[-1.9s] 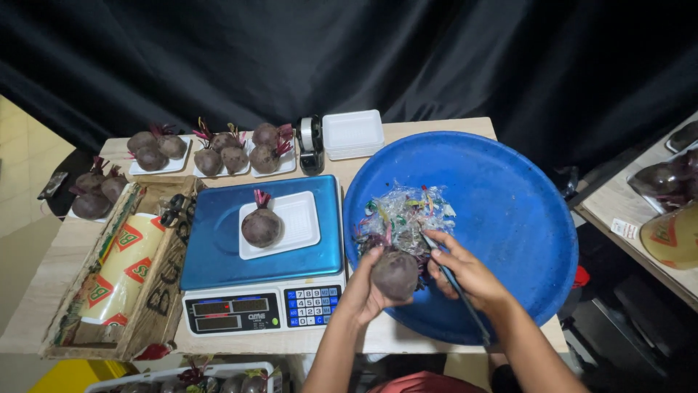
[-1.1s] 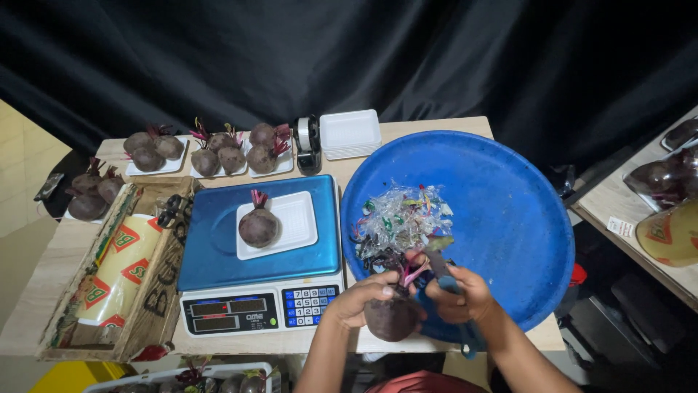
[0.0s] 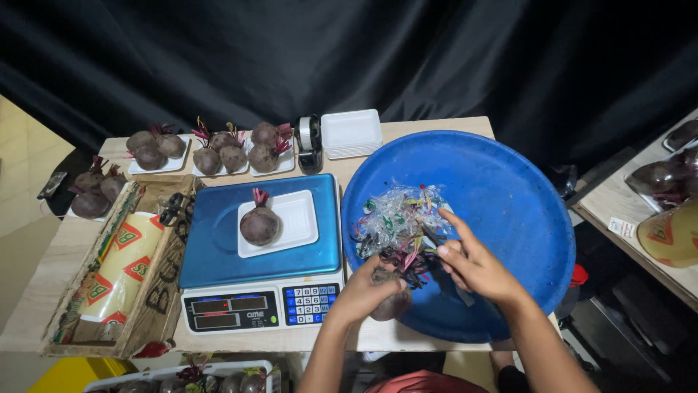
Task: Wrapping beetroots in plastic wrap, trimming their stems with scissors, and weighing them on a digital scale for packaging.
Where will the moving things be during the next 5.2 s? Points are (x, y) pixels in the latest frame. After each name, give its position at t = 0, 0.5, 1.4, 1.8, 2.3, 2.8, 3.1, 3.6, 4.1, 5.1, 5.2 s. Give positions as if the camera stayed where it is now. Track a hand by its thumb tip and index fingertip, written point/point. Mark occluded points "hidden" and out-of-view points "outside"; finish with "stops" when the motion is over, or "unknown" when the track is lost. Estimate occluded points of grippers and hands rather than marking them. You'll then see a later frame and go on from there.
large beetroot with short stems: (389, 299) (391, 286) (395, 301) (396, 301) (399, 302) (397, 298) (396, 297) (395, 297) (388, 294) (389, 285) (388, 283)
blue-handled knife: (457, 273) (463, 313) (483, 328) (484, 327) (482, 321) (431, 282) (430, 279) (475, 323) (464, 292) (454, 301) (455, 299)
left hand: (401, 283)/(394, 275) (405, 292)/(394, 274) (407, 288)/(400, 278) (409, 288)/(397, 281) (415, 286)/(402, 282) (420, 286)/(401, 281) (414, 289)/(395, 281) (410, 284)/(399, 276) (391, 275)/(403, 267) (383, 260)/(393, 252) (385, 259)/(392, 253)
right hand: (442, 248)/(439, 209) (423, 272)/(409, 252) (418, 281)/(402, 256) (416, 275)/(411, 272) (423, 264)/(416, 240) (415, 288)/(399, 263) (417, 283)/(403, 265) (418, 262)/(412, 266) (444, 246)/(428, 237) (431, 255)/(417, 270) (430, 254)/(420, 272)

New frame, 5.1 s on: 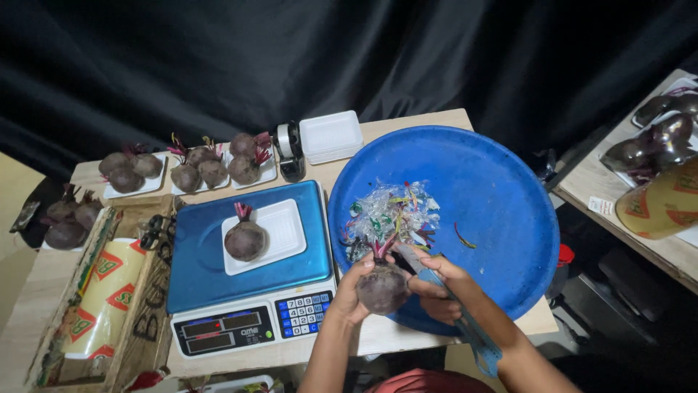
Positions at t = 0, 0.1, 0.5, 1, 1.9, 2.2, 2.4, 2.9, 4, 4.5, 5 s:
large beetroot with short stems: (383, 289) (382, 287) (369, 282) (361, 285) (361, 281) (366, 277) (366, 276) (366, 279) (298, 239) (287, 232) (292, 233)
blue-handled knife: (448, 301) (450, 300) (430, 297) (426, 315) (415, 327) (410, 325) (408, 327) (439, 301) (421, 275) stops
left hand: (374, 265)/(384, 256) (377, 264)/(384, 257) (369, 260)/(369, 257) (359, 258)/(376, 262) (356, 252)/(383, 262) (360, 249)/(382, 262) (360, 248)/(382, 261) (363, 253)/(362, 260) (260, 250)/(238, 229) (265, 249)/(234, 232) (268, 254)/(236, 236)
right hand: (421, 256)/(410, 272) (421, 255)/(413, 274) (409, 249)/(416, 279) (399, 250)/(410, 288) (380, 257)/(381, 240) (383, 252)/(385, 239) (383, 251)/(385, 238) (411, 243)/(439, 234) (301, 248)/(320, 221) (289, 249)/(301, 213) (294, 253)/(307, 216)

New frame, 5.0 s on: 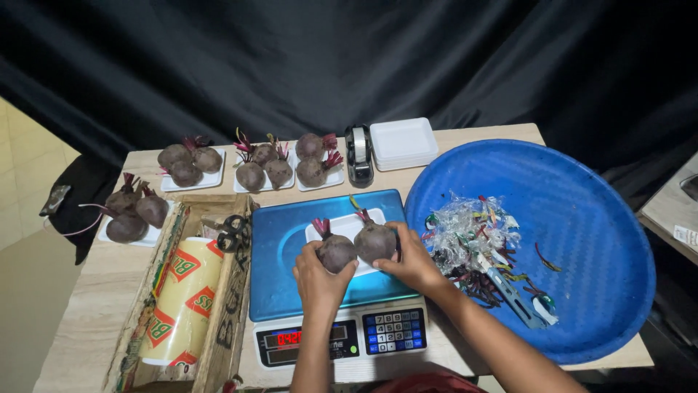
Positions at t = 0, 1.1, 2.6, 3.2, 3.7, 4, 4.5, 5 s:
left hand: (355, 264)/(320, 243) (427, 339)/(421, 329) outside outside outside outside outside outside
right hand: (376, 263)/(388, 225) (426, 298)/(426, 262) (442, 359)/(428, 334) outside outside outside outside outside

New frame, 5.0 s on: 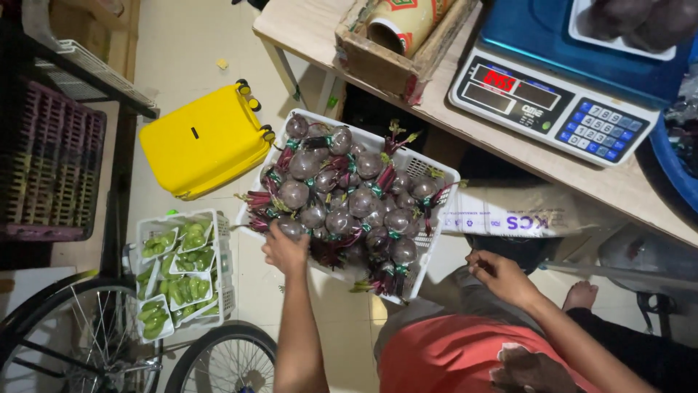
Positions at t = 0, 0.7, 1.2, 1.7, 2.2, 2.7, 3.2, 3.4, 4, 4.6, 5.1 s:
blue-handled knife: outside outside outside outside outside outside outside outside outside (692, 175) outside
plastic-wrapped beetroot with long stems: (297, 127) (297, 127) (297, 127) (298, 125) (288, 116) (399, 153) (605, 160) (620, 159) outside outside outside
left hand: (303, 237)/(276, 222) (336, 216)/(336, 213) (319, 171)/(318, 176) (301, 130)/(291, 125) (302, 120)/(277, 113) (370, 158)/(386, 150) (606, 182)/(582, 145) (624, 173)/(598, 143) outside outside outside
right hand: (471, 269)/(465, 261) (463, 268)/(458, 257) (478, 274)/(465, 265) (548, 281)/(544, 277) (534, 263)/(527, 256) (492, 225)/(482, 221) (617, 172)/(614, 179) (637, 169)/(634, 173) (691, 175)/(694, 151) (669, 186)/(682, 157) outside

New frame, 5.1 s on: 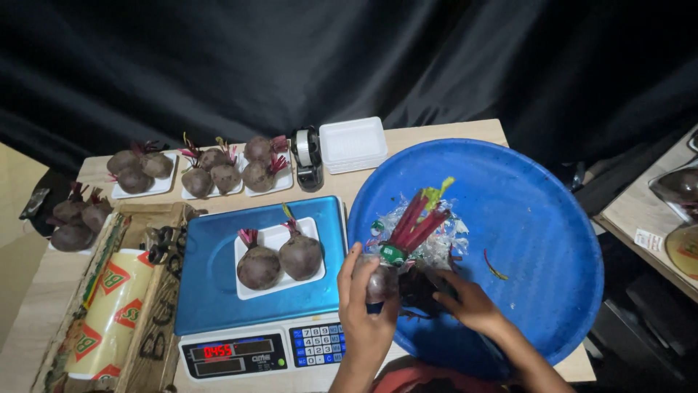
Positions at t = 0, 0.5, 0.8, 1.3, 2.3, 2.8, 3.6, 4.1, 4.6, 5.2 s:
blue-handled knife: (442, 285) (444, 291) (451, 303) (458, 306) (480, 306) (464, 295) (464, 305) stops
plastic-wrapped beetroot with long stems: (378, 279) (375, 275) (381, 283) (379, 288) (442, 344) (388, 276) (414, 269) (413, 291) (425, 266) (438, 265)
left hand: (392, 284)/(378, 260) (378, 285)/(365, 256) (396, 300)/(370, 260) (401, 298)/(372, 261) (455, 356)/(444, 313) (409, 288)/(381, 255) (392, 259)/(389, 259) (382, 245)/(388, 238) (405, 251)/(406, 234) (425, 283)/(420, 256)
right hand: (435, 295)/(431, 271) (431, 290)/(414, 251) (416, 286)/(394, 254) (407, 286)/(388, 247) (440, 222)/(430, 189) (431, 279)/(430, 279) (402, 292)/(419, 250) (440, 301)/(412, 267) (425, 289)/(444, 252) (423, 287)/(456, 239)

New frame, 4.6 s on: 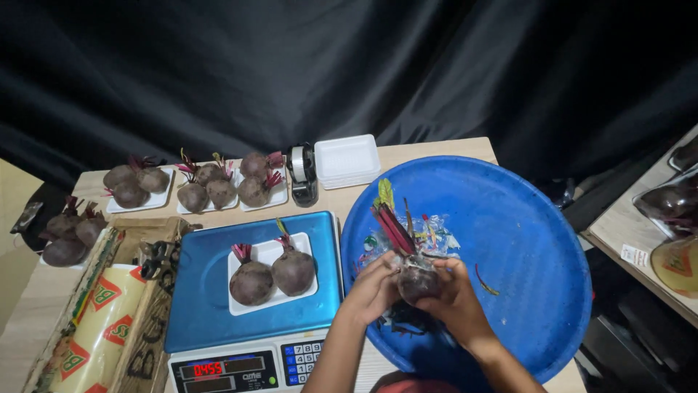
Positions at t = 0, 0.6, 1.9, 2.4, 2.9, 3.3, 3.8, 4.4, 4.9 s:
plastic-wrapped beetroot with long stems: (418, 281) (429, 279) (381, 267) (379, 265) (384, 272) (389, 271) (369, 264) (384, 270) (390, 279)
left hand: (398, 265)/(399, 249) (417, 297)/(412, 270) (389, 271)/(372, 249) (396, 277)/(362, 246) (402, 282)/(369, 255) (407, 277)/(376, 254) (385, 272)/(356, 246) (404, 280)/(371, 253) (403, 284)/(382, 259)
right hand: (417, 304)/(436, 266) (415, 301)/(447, 253) (420, 292)/(421, 290) (421, 266)/(412, 253) (409, 269)/(404, 270) (414, 267)/(417, 278) (426, 269)/(418, 265) (410, 264)/(409, 265) (419, 263)/(428, 270)

